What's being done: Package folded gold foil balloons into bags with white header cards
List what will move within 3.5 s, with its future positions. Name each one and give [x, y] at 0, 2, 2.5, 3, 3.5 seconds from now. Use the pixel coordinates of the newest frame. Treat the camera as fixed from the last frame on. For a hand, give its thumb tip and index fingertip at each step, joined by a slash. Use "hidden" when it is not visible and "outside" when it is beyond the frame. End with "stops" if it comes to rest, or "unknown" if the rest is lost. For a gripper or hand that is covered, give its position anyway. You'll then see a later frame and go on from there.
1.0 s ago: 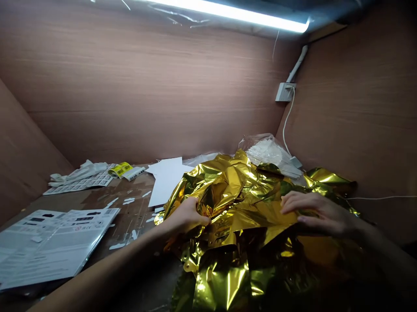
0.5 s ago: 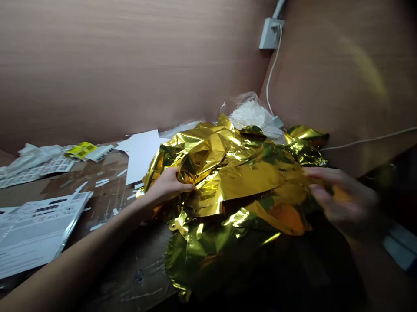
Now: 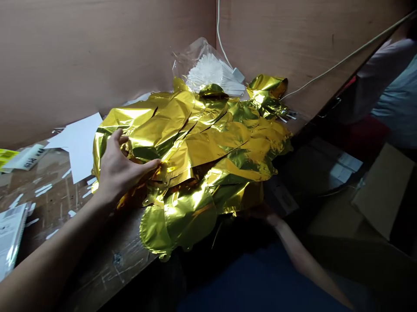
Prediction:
gold foil balloon: hidden [249, 211] [230, 222] [220, 235] [234, 238]
pile of gold foil balloons: [195, 156] [204, 145] stops
left hand: [159, 160]/[118, 128] [188, 185]/[177, 184] [188, 201]/[181, 197] [197, 226]/[193, 264] [193, 229]/[192, 236]

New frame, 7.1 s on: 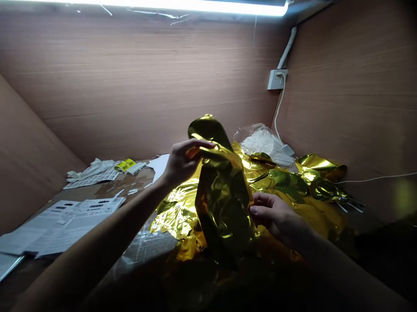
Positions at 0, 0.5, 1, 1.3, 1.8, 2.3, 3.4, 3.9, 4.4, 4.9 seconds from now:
gold foil balloon: [222, 191] [237, 171] [231, 165] [220, 155] [229, 192] [218, 192] [211, 204] [223, 193] [200, 189] [191, 201]
left hand: [202, 154]/[215, 147] [247, 138]/[272, 129] [214, 194]/[217, 161] [206, 160]/[207, 162] [199, 168]/[201, 165] [211, 173]/[216, 173] [173, 205]/[167, 205] [173, 224]/[171, 225] [165, 194]/[166, 211] [172, 187]/[174, 192]
right hand: [250, 211]/[249, 205] [236, 174]/[241, 176] [244, 148]/[254, 156] [237, 142]/[241, 147] [252, 204]/[249, 213] unknown

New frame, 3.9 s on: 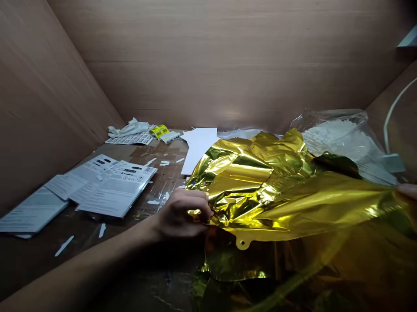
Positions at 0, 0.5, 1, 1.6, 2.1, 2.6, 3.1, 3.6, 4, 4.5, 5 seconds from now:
gold foil balloon: [293, 208] [251, 188] [227, 193] [221, 192] [221, 191] [243, 156] [233, 162] [268, 178] [266, 182] [277, 178] [269, 174]
left hand: [209, 222]/[208, 225] [204, 181]/[201, 199] [211, 173]/[211, 177] [243, 167]/[236, 158] [246, 182]/[243, 175] [245, 138]/[233, 137] [245, 149]/[250, 140] [267, 157]/[264, 108] [272, 136]/[255, 112] [276, 137]/[269, 127] [273, 134]/[270, 131]

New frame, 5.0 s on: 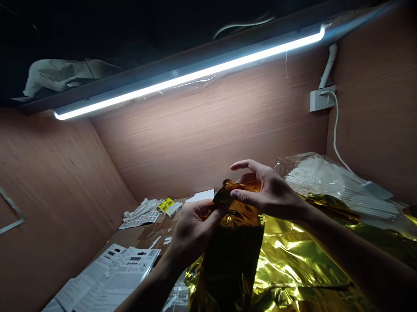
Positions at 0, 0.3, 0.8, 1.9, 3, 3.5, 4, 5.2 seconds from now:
gold foil balloon: [233, 247] [233, 242] [278, 181] [283, 178] [278, 189] [263, 207] [252, 229] [249, 227]
left hand: [229, 212]/[233, 205] [236, 220]/[240, 215] [242, 223]/[232, 197] [264, 234]/[254, 217] [245, 252]/[254, 246] [274, 296]/[276, 283] outside outside/[275, 303]
right hand: [232, 195]/[231, 170] [236, 186]/[235, 165] [312, 135]/[329, 123] unknown

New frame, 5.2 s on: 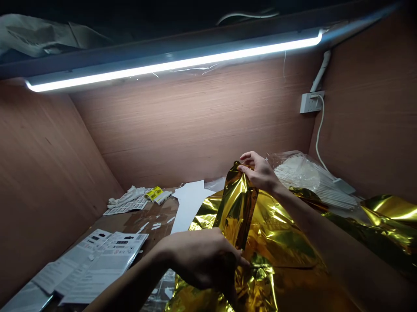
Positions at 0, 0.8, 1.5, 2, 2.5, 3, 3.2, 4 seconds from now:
gold foil balloon: [236, 212] [236, 223] [229, 220] [229, 222] [224, 191] [226, 184] [225, 182] [218, 193]
left hand: [228, 287]/[253, 270] [233, 267]/[231, 268] [240, 203]/[236, 199] [235, 202]/[225, 189] [222, 208]/[216, 196] [206, 192]/[212, 181] [210, 199]/[214, 176] [209, 190]/[211, 191]
right hand: [238, 167]/[240, 161] [242, 185]/[243, 183] [231, 192]/[232, 186] [229, 195]/[230, 186] [239, 176]/[244, 173] [242, 176]/[249, 175] [243, 176]/[249, 175] [235, 177]/[241, 171]

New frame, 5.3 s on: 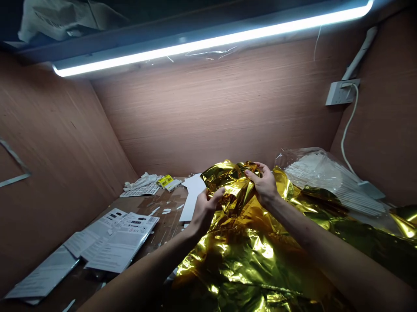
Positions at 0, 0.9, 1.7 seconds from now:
gold foil balloon: [229, 184] [221, 176] [218, 177]
left hand: [223, 190]/[220, 188] [210, 182]/[202, 173] [213, 175]/[210, 175]
right hand: [246, 170]/[255, 164] [239, 176]/[250, 169] [235, 180]/[242, 175]

